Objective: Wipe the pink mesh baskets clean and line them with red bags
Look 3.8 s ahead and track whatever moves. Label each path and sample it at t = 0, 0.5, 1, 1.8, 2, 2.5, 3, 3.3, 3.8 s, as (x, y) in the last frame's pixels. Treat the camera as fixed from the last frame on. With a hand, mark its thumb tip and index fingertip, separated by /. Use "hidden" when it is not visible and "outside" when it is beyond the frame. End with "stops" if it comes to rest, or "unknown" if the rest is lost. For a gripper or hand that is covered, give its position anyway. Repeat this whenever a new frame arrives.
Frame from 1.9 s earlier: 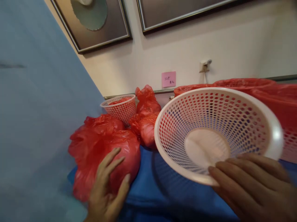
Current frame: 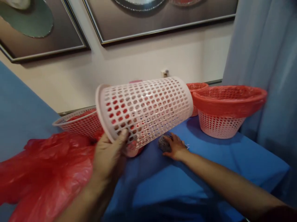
pink mesh basket: (145, 113) (169, 128) (164, 129) (163, 125) (161, 125) stops
gray cleaning cloth: (166, 144) (184, 174) (171, 118) (190, 118) (180, 120) (191, 120) (177, 122) (167, 126) hidden
left hand: (132, 128)/(128, 121) (161, 149)/(163, 146) (159, 146)/(159, 136) (159, 142)/(162, 140) (160, 143)/(163, 141) (165, 144)/(168, 142) (159, 141)/(163, 140) (167, 148)/(170, 143) (166, 147)/(170, 142)
right hand: (167, 153)/(166, 138) (195, 181)/(183, 165) (172, 127)/(176, 114) (188, 123)/(191, 115) (180, 128)/(183, 117) (190, 122)/(195, 115) (181, 129)/(181, 119) (172, 138)/(171, 126) unknown

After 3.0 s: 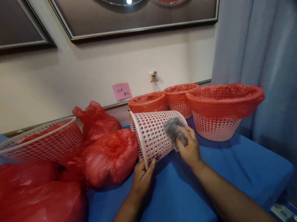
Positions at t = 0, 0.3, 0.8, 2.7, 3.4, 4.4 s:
pink mesh basket: (155, 136) (153, 133) (154, 135) (153, 133) (155, 132) (155, 129)
gray cleaning cloth: (174, 131) (163, 140) hidden hidden (173, 131) (166, 142)
left hand: (155, 159)/(158, 156) (165, 167)/(168, 159) (164, 164)/(168, 156) (162, 162)/(163, 153) (155, 161)/(157, 162) (160, 169)/(162, 164)
right hand: (180, 138)/(178, 127) (171, 153)/(168, 139) unknown

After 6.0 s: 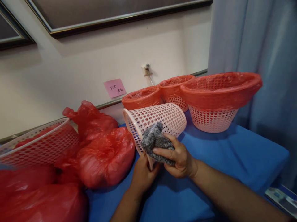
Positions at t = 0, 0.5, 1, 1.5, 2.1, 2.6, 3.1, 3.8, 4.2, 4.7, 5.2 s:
pink mesh basket: (151, 125) (148, 131) (149, 130) (151, 127) (147, 130) (150, 126) (151, 129) (149, 130) (150, 127) (146, 130) (148, 130)
gray cleaning cloth: (156, 142) (179, 122) (185, 120) (161, 132) (166, 126) (159, 140) (185, 121) (183, 120) (160, 135) (163, 132) (181, 122)
left hand: (160, 161)/(159, 152) (162, 163)/(165, 158) (161, 162)/(163, 162) (156, 159)/(159, 149) (159, 162)/(161, 162) (160, 163)/(161, 161) (156, 159)/(160, 155) (157, 164)/(160, 164) (158, 159)/(160, 152) (160, 163)/(161, 160) (153, 166)/(158, 162)
right hand: (165, 164)/(152, 154) (178, 130)/(180, 116) (183, 124)/(185, 114) (170, 146)/(163, 133) (168, 147)/(162, 134) (166, 158)/(157, 145) (184, 123)/(187, 115) (181, 125)/(181, 115) (168, 149)/(161, 137) (169, 148)/(164, 135) (178, 129)/(178, 118)

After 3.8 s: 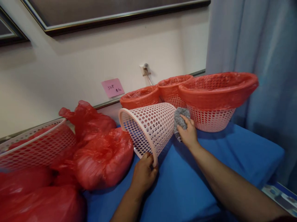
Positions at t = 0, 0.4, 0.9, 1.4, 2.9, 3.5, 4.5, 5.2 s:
gray cleaning cloth: (181, 120) (158, 134) (162, 132) (180, 121) (165, 130) (182, 124) (154, 145) (155, 147)
left hand: (155, 163)/(159, 164) (157, 159)/(159, 152) (158, 162)/(160, 159) (152, 166)/(156, 162) (153, 161)/(156, 160) (154, 158)/(154, 164) (155, 161)/(156, 155) (156, 161)/(158, 159)
right hand: (179, 125)/(180, 114) (166, 149)/(159, 137) (168, 148)/(163, 134) (177, 129)/(176, 117) (168, 144)/(163, 132) (179, 126)/(179, 118) (162, 167)/(150, 159) (164, 162)/(153, 152)

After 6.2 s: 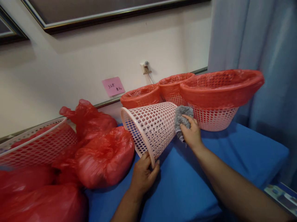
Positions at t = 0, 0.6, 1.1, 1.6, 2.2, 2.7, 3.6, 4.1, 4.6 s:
gray cleaning cloth: (183, 119) (168, 128) (162, 142) (186, 119) (181, 121) (163, 127) (172, 121) (179, 121) (175, 119)
right hand: (181, 125)/(181, 116) (172, 136)/(168, 126) (169, 164)/(158, 154) (185, 120)/(186, 113) (182, 123)/(182, 117) (169, 142)/(165, 128) (175, 135)/(171, 121) (178, 124)/(184, 114) (174, 129)/(176, 115)

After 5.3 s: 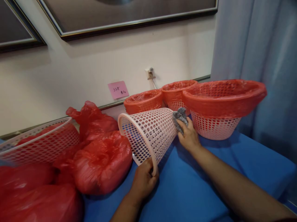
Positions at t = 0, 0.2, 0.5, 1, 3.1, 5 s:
gray cleaning cloth: (180, 119) (166, 129) (171, 128) (159, 141) (162, 147) (176, 127)
left hand: (155, 171)/(159, 170) (155, 170)/(159, 167) (155, 171)/(158, 169) (157, 167)/(159, 156) (160, 171)/(161, 170) unknown
right hand: (179, 132)/(176, 121) (168, 143)/(167, 129) (174, 134)/(175, 122) (167, 153)/(163, 144) (169, 164)/(156, 162) (179, 138)/(175, 128)

